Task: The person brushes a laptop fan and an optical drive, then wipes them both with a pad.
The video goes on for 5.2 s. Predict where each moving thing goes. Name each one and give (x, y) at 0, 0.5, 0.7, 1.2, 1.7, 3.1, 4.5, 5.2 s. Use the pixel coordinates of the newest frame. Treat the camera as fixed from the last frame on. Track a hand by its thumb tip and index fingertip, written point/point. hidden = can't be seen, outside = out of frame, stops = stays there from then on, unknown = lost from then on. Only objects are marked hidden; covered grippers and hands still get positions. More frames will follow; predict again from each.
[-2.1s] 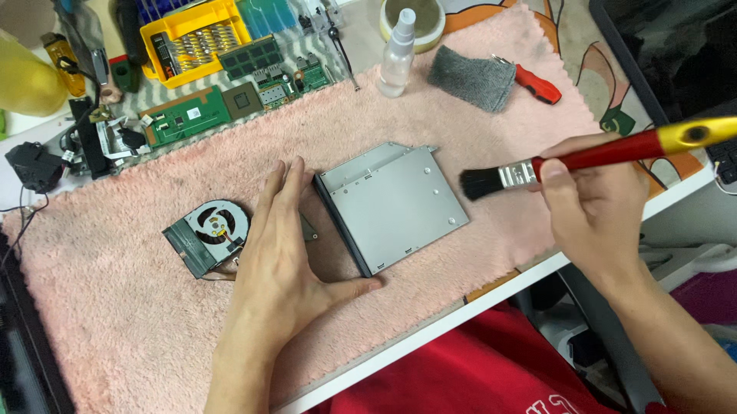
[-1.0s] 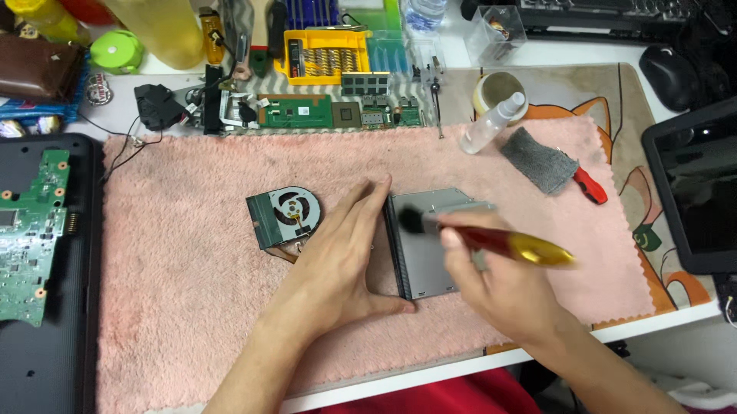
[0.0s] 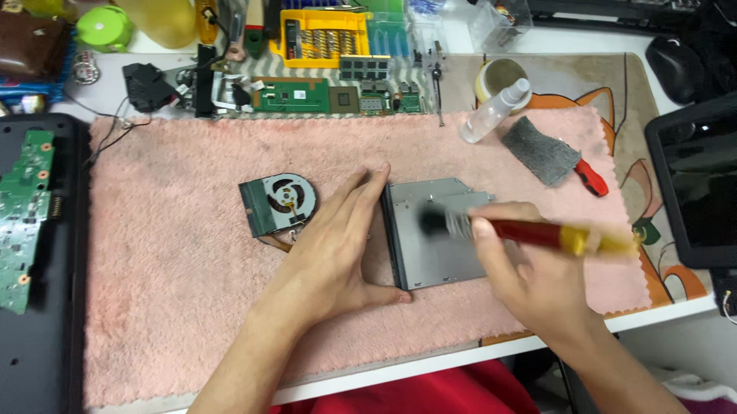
red and gold paintbrush: (516, 231) (532, 237) (566, 245) (579, 237) (612, 226) (487, 163) (495, 200) (578, 246)
right hand: (482, 229)/(475, 213) (496, 231)/(490, 214) (525, 243)/(514, 240) (539, 233)/(535, 241) (563, 225)/(590, 263) (456, 181)/(445, 164) (469, 209)/(456, 206) (540, 250)/(521, 244)

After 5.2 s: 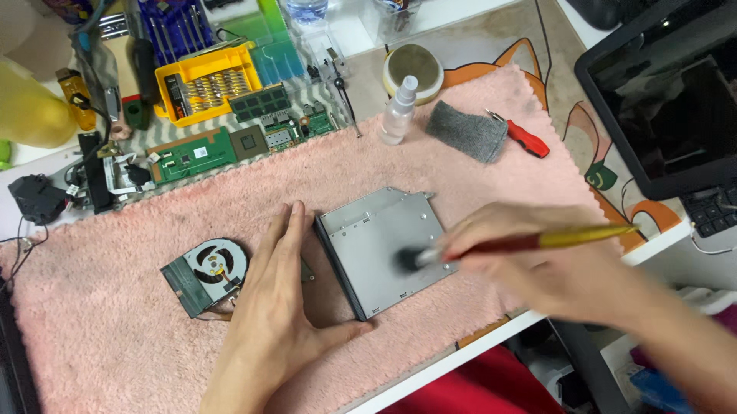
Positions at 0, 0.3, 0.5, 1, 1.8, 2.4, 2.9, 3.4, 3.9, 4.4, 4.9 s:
red and gold paintbrush: (502, 245) (520, 247) (467, 231) (352, 239) (355, 228) (324, 249) (346, 218) (358, 210) (366, 208) (300, 275) (212, 273)
left hand: (370, 329)/(302, 211) (365, 335)/(287, 215) (323, 334)/(227, 239) (196, 332)/(105, 266) (202, 337)/(124, 266) (204, 337)/(131, 271) (202, 335)/(125, 271) (204, 336)/(130, 269) stops
right hand: (466, 260)/(447, 257) (506, 261)/(487, 250) (440, 246)/(426, 239) (329, 245)/(327, 241) (326, 241)/(333, 243) (298, 263)/(307, 270) (318, 228)/(319, 219) (324, 217)/(332, 214) (331, 218)/(329, 215) (276, 288)/(288, 291) (179, 291)/(189, 283)

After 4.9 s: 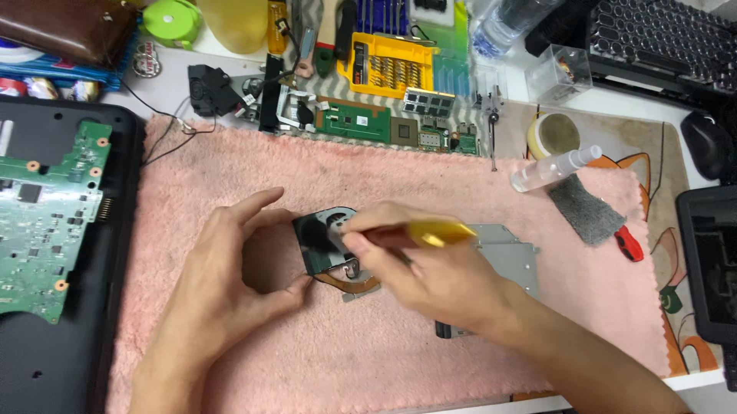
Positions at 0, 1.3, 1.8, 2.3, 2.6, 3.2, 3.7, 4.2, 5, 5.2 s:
red and gold paintbrush: (386, 237) (405, 217) (395, 215) (424, 253) (605, 257) (597, 283) stops
laptop fan with copper heat pipe: (343, 247) (343, 247) (343, 247) (343, 247) (357, 256) (557, 324) (524, 279) (518, 281) (499, 295) (503, 288)
left hand: (305, 287)/(281, 194) (304, 289)/(279, 191) (306, 286)/(279, 191) (310, 289)/(283, 193) (323, 301)/(273, 206) (491, 353)/(448, 283) (489, 319)/(467, 245) (484, 311)/(460, 232) (474, 283)/(466, 293) (469, 273)/(473, 266)
right hand: (354, 240)/(347, 235) (380, 226)/(374, 237) (365, 223)/(364, 237) (380, 259)/(378, 285) (580, 241)/(556, 273) (612, 294)/(588, 276) (615, 306)/(593, 283) (622, 318)/(579, 287) (575, 265)/(548, 267) (590, 269)/(567, 274)

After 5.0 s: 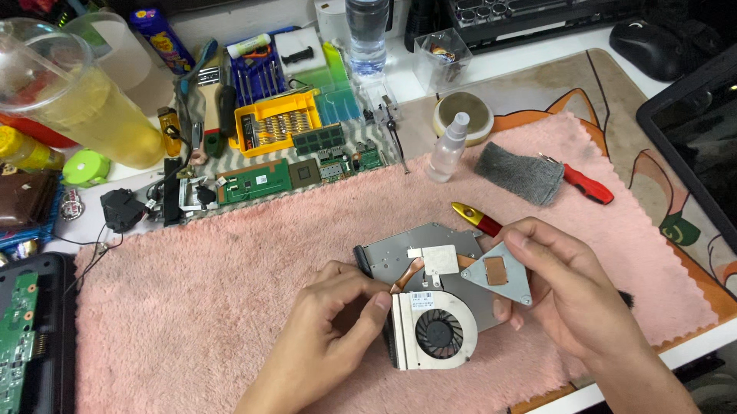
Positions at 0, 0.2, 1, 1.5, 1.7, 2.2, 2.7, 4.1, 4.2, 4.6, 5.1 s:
laptop fan with copper heat pipe: (443, 299) (441, 290) (386, 274) (393, 285) (388, 281) (388, 280) (391, 285) (402, 315) (401, 306) (415, 324) (402, 306)
grey cleaning pad: (519, 175) (519, 175) (518, 171) (512, 178) (534, 175) (473, 251) (437, 288) (446, 288) (469, 295) (433, 306) (415, 299)
left hand: (388, 298)/(394, 311) (378, 290)/(392, 280) (358, 216)/(406, 198) (338, 265)/(386, 242) (331, 258)/(376, 242) (332, 261)/(377, 239) (335, 266)/(379, 240) (362, 279)/(413, 271) (355, 275)/(407, 260) (386, 308)/(432, 266) (370, 300)/(411, 252)
right hand: (513, 238)/(491, 250) (521, 237)/(507, 250) (507, 188)/(510, 160) (483, 198)/(503, 163) (497, 195)/(515, 160) (445, 261)/(460, 235) (430, 294)/(422, 283) (469, 323)/(437, 308) (493, 304)/(461, 306) (441, 311)/(423, 301) (406, 325)/(392, 305)

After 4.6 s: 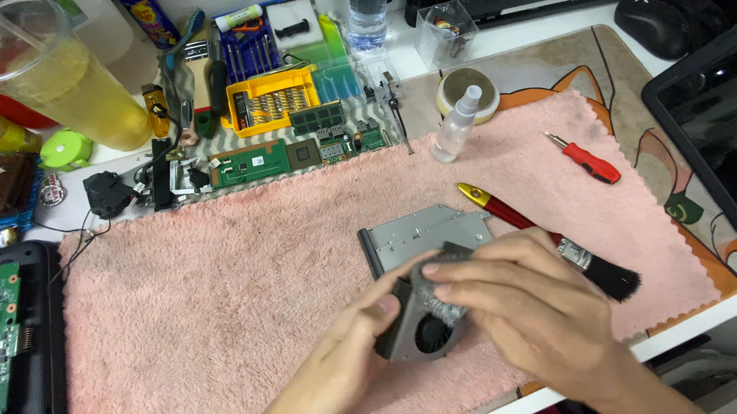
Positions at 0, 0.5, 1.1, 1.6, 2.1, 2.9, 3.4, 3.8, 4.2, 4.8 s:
laptop fan with copper heat pipe: (428, 308) (418, 288) (407, 259) (374, 235) (373, 239) (407, 267) (422, 290) (434, 307) (399, 269) (280, 275)
grey cleaning pad: (443, 290) (420, 285) (429, 265) (389, 303) (510, 281) (429, 297) (509, 287) (502, 242) (472, 266) (472, 237)
left hand: (400, 292)/(443, 248) (381, 284)/(422, 234) (369, 274)/(388, 217) (309, 248)/(373, 221) (354, 305)/(347, 210) (427, 348)/(352, 255) (435, 368)/(321, 220) (436, 380)/(363, 239) (417, 325)/(283, 220) (299, 334)/(136, 227)
right hand: (457, 294)/(438, 284) (421, 310)/(406, 289) (434, 285)/(422, 278) (396, 339)/(364, 323) (517, 278)/(512, 232) (409, 346)/(379, 334) (536, 311)/(497, 297) (489, 286)/(458, 281) (474, 304)/(450, 288) (502, 247)/(460, 233)

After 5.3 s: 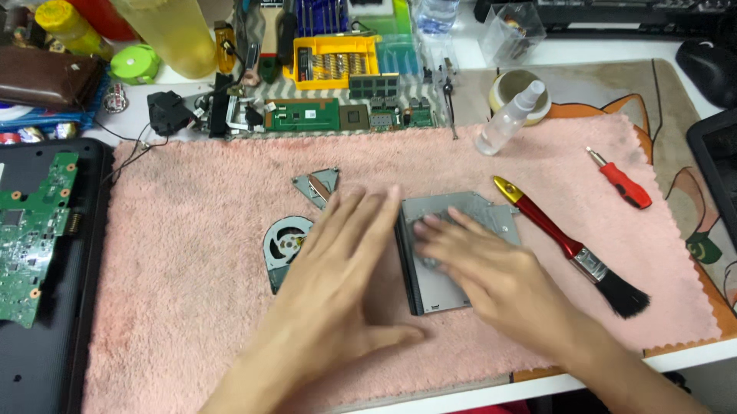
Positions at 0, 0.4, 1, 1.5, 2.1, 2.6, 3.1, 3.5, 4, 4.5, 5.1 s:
silver optical drive: (461, 252) (461, 252) (461, 252) (461, 252) (476, 265) (457, 222) (500, 293) (471, 263) (481, 301) (457, 312) (428, 349)
grey cleaning pad: (438, 239) (472, 297) (487, 195) (508, 244) (607, 290) (644, 306) (521, 204) (438, 318) (480, 264) (500, 303) (542, 265)
left hand: (429, 343)/(397, 191) (425, 331)/(405, 181) (412, 340)/(395, 183) (418, 338)/(392, 175) (474, 329)/(501, 176) (455, 212)/(471, 165) (449, 237)/(506, 239) (404, 217)/(465, 227) (420, 251)/(491, 247) (385, 267)/(457, 254) (339, 310)/(479, 267)
right hand: (442, 265)/(417, 250) (496, 313)/(455, 300) (512, 230)/(453, 226) (495, 289)/(459, 261) (646, 265)/(632, 234) (695, 282)/(656, 231) (508, 218)/(507, 172) (458, 334)/(423, 315) (500, 290)/(466, 260) (517, 318)/(479, 296) (555, 241)/(537, 221)

